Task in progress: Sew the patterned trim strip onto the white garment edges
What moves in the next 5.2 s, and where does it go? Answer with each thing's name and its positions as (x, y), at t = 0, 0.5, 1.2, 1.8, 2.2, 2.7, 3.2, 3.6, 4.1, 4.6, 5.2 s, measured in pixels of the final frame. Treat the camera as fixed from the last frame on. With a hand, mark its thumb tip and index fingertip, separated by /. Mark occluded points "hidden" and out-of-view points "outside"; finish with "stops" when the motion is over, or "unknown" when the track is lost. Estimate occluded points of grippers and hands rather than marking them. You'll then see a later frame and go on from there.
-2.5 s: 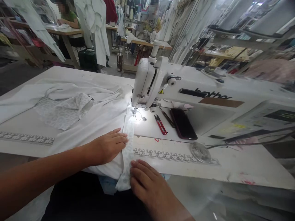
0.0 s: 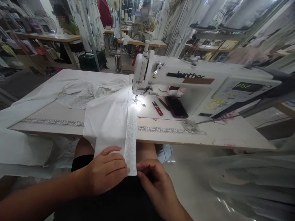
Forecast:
white garment with patterned trim: (99, 117) (101, 113) (98, 109) (102, 109) (105, 106) (105, 106) (104, 103) (102, 99) (100, 95) (102, 91) (99, 91)
left hand: (123, 170)/(128, 173) (125, 123)/(126, 113) (136, 113)/(136, 107) (134, 114)/(133, 108) (134, 109)/(134, 102) (134, 121)/(134, 113) (135, 122)/(133, 112) (134, 111)/(134, 109) (134, 108)/(134, 112) (134, 98)/(132, 102) (133, 100)/(134, 102)
right hand: (140, 171)/(140, 165) (147, 187)/(136, 172) (138, 169)/(131, 173) (139, 166)/(141, 172) (140, 153)/(139, 159) (138, 147)/(137, 153) (140, 137)/(136, 137) (140, 127)/(135, 123) (138, 111)/(135, 111) (138, 107)/(134, 109) (138, 108)/(134, 109)

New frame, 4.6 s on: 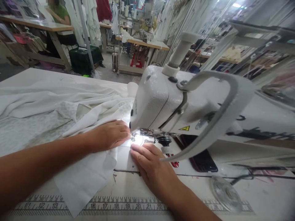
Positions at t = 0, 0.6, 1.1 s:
white garment with patterned trim: (67, 126) (60, 127) (48, 131)

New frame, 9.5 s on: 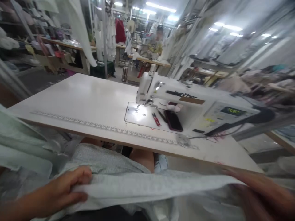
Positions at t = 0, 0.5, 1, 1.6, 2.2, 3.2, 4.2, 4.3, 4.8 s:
white garment with patterned trim: (124, 187) (97, 144) (115, 145) (114, 132) (113, 132) (117, 137) (118, 130) stops
left hand: (83, 187)/(82, 183) (93, 87)/(95, 87) (131, 114)/(129, 113) (128, 115)/(128, 117) (129, 111)/(128, 114) (132, 117)/(133, 119) (135, 112)/(137, 114) stops

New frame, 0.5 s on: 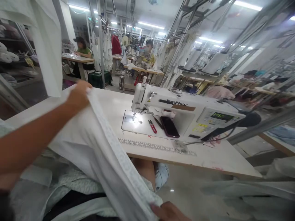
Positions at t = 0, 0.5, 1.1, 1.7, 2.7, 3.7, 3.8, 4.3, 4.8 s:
white garment with patterned trim: (92, 157) (111, 157) (109, 142) (109, 143) (113, 148) (114, 141) stops
left hand: (88, 99)/(90, 99) (127, 124)/(125, 122) (124, 125)/(123, 126) (124, 120)/(123, 124) (128, 126)/(129, 128) (131, 121)/(133, 123) stops

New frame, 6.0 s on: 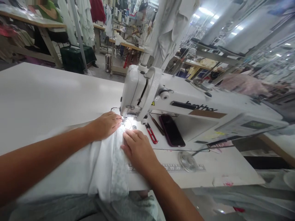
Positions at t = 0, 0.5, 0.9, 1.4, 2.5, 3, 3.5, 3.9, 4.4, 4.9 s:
white garment with patterned trim: (88, 166) (78, 191) outside outside hidden (66, 219) outside (77, 209) (80, 187) (72, 191)
left hand: (120, 125)/(122, 123) (104, 183)/(108, 155) (77, 194)/(79, 184) outside unknown
right hand: (123, 146)/(123, 136) (123, 218)/outside outside unknown

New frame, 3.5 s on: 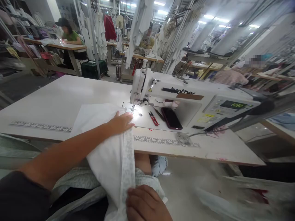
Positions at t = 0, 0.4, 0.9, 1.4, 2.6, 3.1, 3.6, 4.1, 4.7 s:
white garment with patterned trim: (108, 153) (107, 152) (108, 141) (104, 141) (104, 136) (107, 132) (107, 135) (108, 134) (108, 129)
left hand: (134, 124)/(134, 119) (131, 124)/(132, 119) (131, 114)/(131, 110) (133, 148)/(135, 132) (126, 150)/(133, 141) (128, 134)/(134, 128) (131, 123)/(131, 120) (131, 122)/(131, 119) (131, 123)/(133, 116)
right hand: (133, 206)/(125, 210) (133, 193)/(129, 199) (132, 172)/(128, 171) (132, 174)/(127, 175) (132, 175)/(129, 174) (135, 154)/(131, 155) (134, 150)/(132, 153) (136, 149)/(132, 151) (187, 125)/(183, 113)

